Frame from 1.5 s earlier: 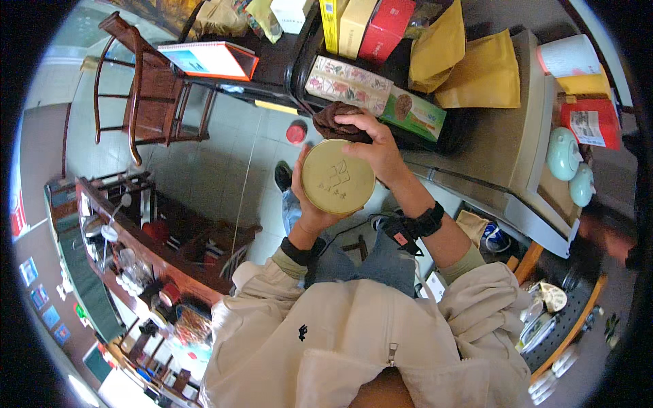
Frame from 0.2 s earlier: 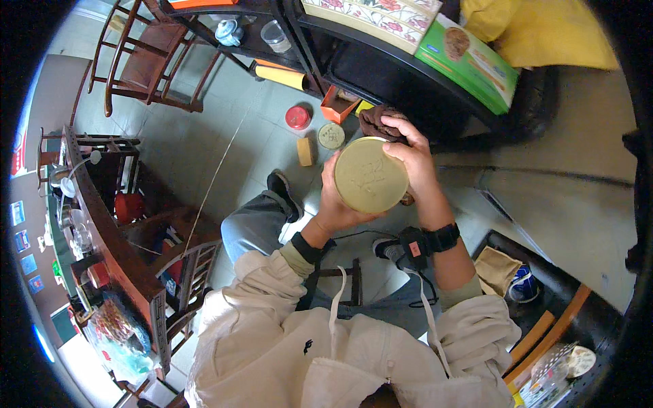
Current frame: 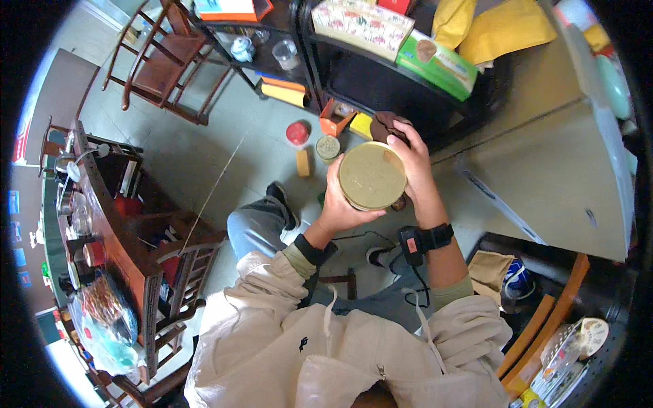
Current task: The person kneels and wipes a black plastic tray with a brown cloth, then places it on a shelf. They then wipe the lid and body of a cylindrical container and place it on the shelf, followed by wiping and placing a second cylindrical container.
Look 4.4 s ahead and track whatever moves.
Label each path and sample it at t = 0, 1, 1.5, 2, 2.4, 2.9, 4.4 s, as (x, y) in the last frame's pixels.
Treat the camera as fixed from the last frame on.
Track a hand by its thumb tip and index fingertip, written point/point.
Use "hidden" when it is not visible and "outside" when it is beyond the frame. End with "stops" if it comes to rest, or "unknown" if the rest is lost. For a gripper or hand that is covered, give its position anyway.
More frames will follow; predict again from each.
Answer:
white cylindrical tea canister with gold lid: (371, 177) (364, 237) (368, 227) (363, 211) (357, 210) (345, 206) (376, 228)
brown cloth: (387, 128) (401, 216) (377, 225) (425, 223) (438, 214) (394, 223) (403, 203)
left hand: (381, 211)/(340, 156) (386, 263)/(354, 216) (385, 250)/(359, 201) (371, 241)/(330, 186) (367, 241)/(323, 188) (362, 239)/(307, 185) (384, 257)/(366, 203)
right hand: (387, 138)/(390, 122) (388, 222)/(398, 204) (380, 235)/(367, 227) (450, 231)/(446, 223) (474, 201)/(471, 178) (415, 197)/(400, 202) (405, 217)/(393, 205)

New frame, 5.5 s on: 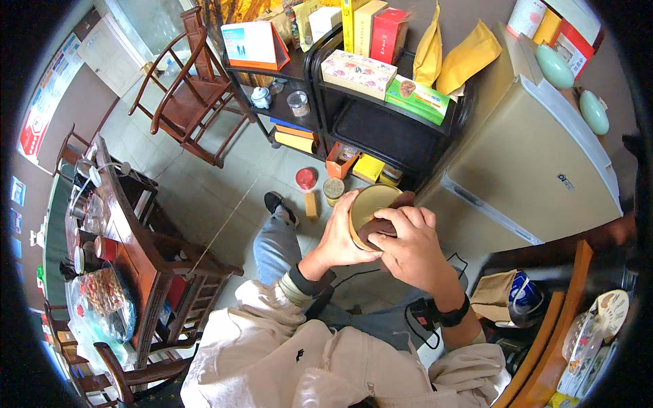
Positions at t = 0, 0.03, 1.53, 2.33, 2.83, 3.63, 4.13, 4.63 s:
white cylindrical tea canister with gold lid: (369, 217) (369, 217) (355, 211) (351, 208) (351, 200) (357, 198) (360, 197) (370, 216)
brown cloth: (384, 226) (382, 227) (399, 217) (388, 231) (405, 219) (391, 207) (388, 243) (404, 206)
left hand: (379, 254)/(356, 191) (379, 254)/(357, 192) (376, 243)/(344, 191) (371, 235)/(341, 186) (364, 231)/(320, 181) (373, 227)/(328, 178) (374, 228)/(331, 174) (384, 247)/(353, 191)
right hand: (385, 249)/(375, 238) (384, 249)/(373, 237) (401, 221)/(402, 216) (395, 231)/(386, 225) (426, 202)/(425, 202) (380, 218)/(395, 193) (389, 239)/(386, 226) (400, 217)/(404, 197)

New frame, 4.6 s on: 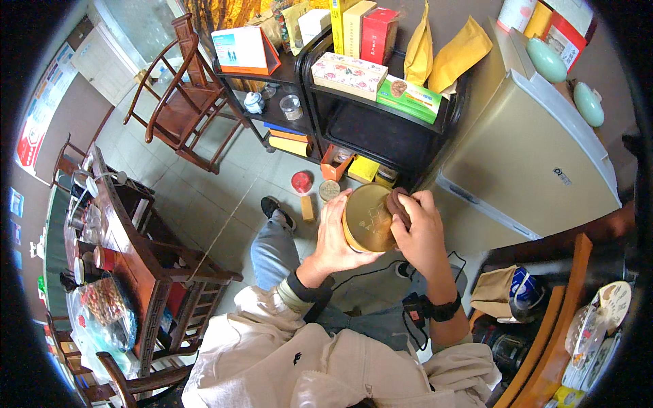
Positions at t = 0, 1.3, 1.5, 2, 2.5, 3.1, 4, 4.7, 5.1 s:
brown cloth: (398, 207) (390, 231) (412, 236) (373, 230) (388, 202) (397, 216) (402, 225) (393, 224) (394, 220)
left hand: (380, 248)/(346, 194) (381, 261)/(358, 203) (377, 257)/(351, 197) (377, 260)/(354, 198) (377, 257)/(355, 201) (369, 242)/(340, 194) (372, 245)/(341, 193) (378, 251)/(343, 199) (381, 252)/(351, 198)
right hand: (395, 218)/(398, 198) (386, 251)/(382, 254) (413, 235)/(411, 238) (378, 244)/(362, 230) (388, 214)/(376, 196) (400, 216)/(395, 213) (408, 226)/(403, 225) (396, 214)/(402, 195) (392, 227)/(397, 193)

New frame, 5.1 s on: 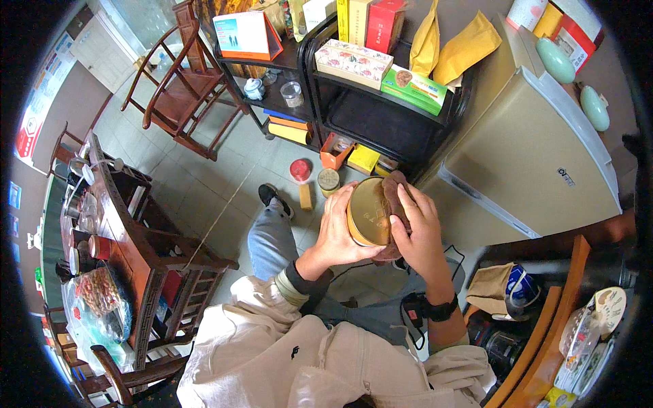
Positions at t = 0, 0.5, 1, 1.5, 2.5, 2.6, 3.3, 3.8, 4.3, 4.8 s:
white cylindrical tea canister with gold lid: (363, 213) (365, 213) (361, 205) (359, 207) (359, 216) (361, 217) (346, 205) (361, 221) (361, 221) (342, 190)
brown cloth: (396, 211) (376, 209) (409, 216) (396, 217) (390, 178) (384, 175) (376, 232) (380, 173) (395, 166) (386, 197)
left hand: (382, 244)/(353, 188) (379, 247)/(354, 188) (369, 238)/(342, 179) (372, 239)/(347, 181) (355, 209)/(338, 167) (353, 206)/(343, 167) (323, 184)/(328, 160) (342, 206)/(346, 168) (333, 205)/(343, 168) (304, 165)/(321, 147)
right hand: (394, 219)/(401, 184) (384, 227)/(366, 208) (428, 217)/(415, 211) (405, 216)/(399, 204) (399, 199)/(399, 176) (387, 199)/(388, 170) (384, 254)/(366, 245) (389, 199)/(386, 169) (401, 188)/(396, 161) (391, 216)/(388, 191)

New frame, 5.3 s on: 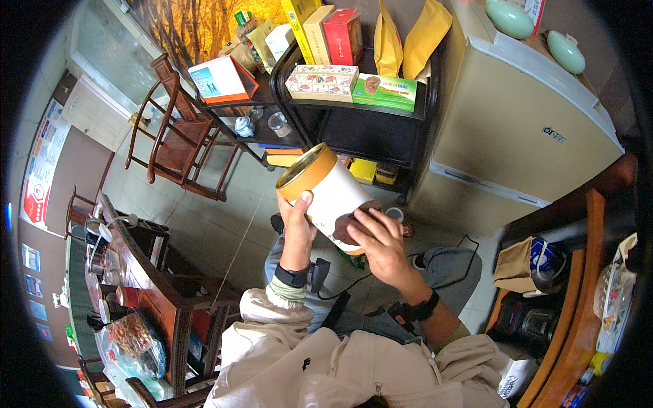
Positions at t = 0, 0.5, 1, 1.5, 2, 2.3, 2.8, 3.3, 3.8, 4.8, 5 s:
white cylindrical tea canister with gold lid: (330, 198) (341, 214) (350, 212) (354, 178) (334, 176) (329, 180) (348, 194) (349, 201) (339, 212) (339, 178) (334, 180)
brown cloth: (355, 224) (387, 218) (397, 236) (414, 187) (380, 216) (386, 210) (402, 174) (359, 178) (386, 190) (397, 203) (393, 208)
left hand: (304, 191)/(295, 171) (301, 216)/(309, 175) (308, 218)/(322, 177) (347, 210)/(323, 176) (322, 192)/(313, 168) (312, 203)/(311, 169) (338, 216)/(329, 175) (348, 229)/(328, 178) (312, 245)/(320, 196) (320, 211)/(314, 170) (318, 206)/(314, 168)
right hand: (365, 243)/(348, 227) (393, 211)/(381, 200) (395, 217)/(377, 214) (415, 201)/(415, 179) (369, 240)/(378, 217) (385, 230)/(391, 204) (400, 203)/(404, 172) (369, 199)/(367, 161) (387, 189)/(373, 174) (402, 204)/(392, 184) (391, 211)/(394, 184)

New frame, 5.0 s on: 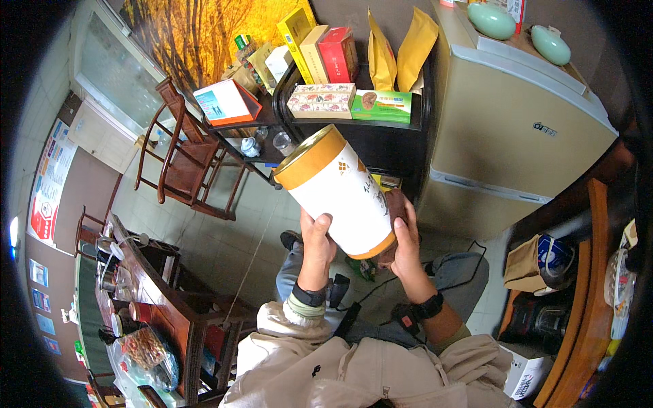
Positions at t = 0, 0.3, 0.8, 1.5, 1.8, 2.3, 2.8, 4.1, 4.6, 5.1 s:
white cylindrical tea canister with gold lid: (337, 193) (330, 195) (338, 195) (336, 200) (334, 197) (337, 204) (327, 201) (346, 204) (357, 202) (356, 205)
brown cloth: (395, 216) (386, 218) (378, 218) (389, 247) (395, 216) (393, 213) (394, 232) (385, 270) (411, 211) (424, 203)
left hand: (323, 218)/(318, 183) (319, 211)/(315, 183) (338, 211)/(321, 185) (323, 211)/(318, 187) (327, 210)/(316, 187) (324, 229)/(320, 192) (296, 224)/(312, 189) (310, 226)/(325, 188) (350, 229)/(334, 189) (363, 225)/(332, 190)
right hand: (393, 219)/(395, 194) (378, 237)/(385, 197) (362, 235)/(387, 182) (389, 210)/(391, 194) (385, 230)/(397, 200) (385, 200)/(382, 189) (395, 215)/(386, 204) (402, 214)/(374, 211) (407, 211)/(390, 210) (429, 189)/(439, 169)

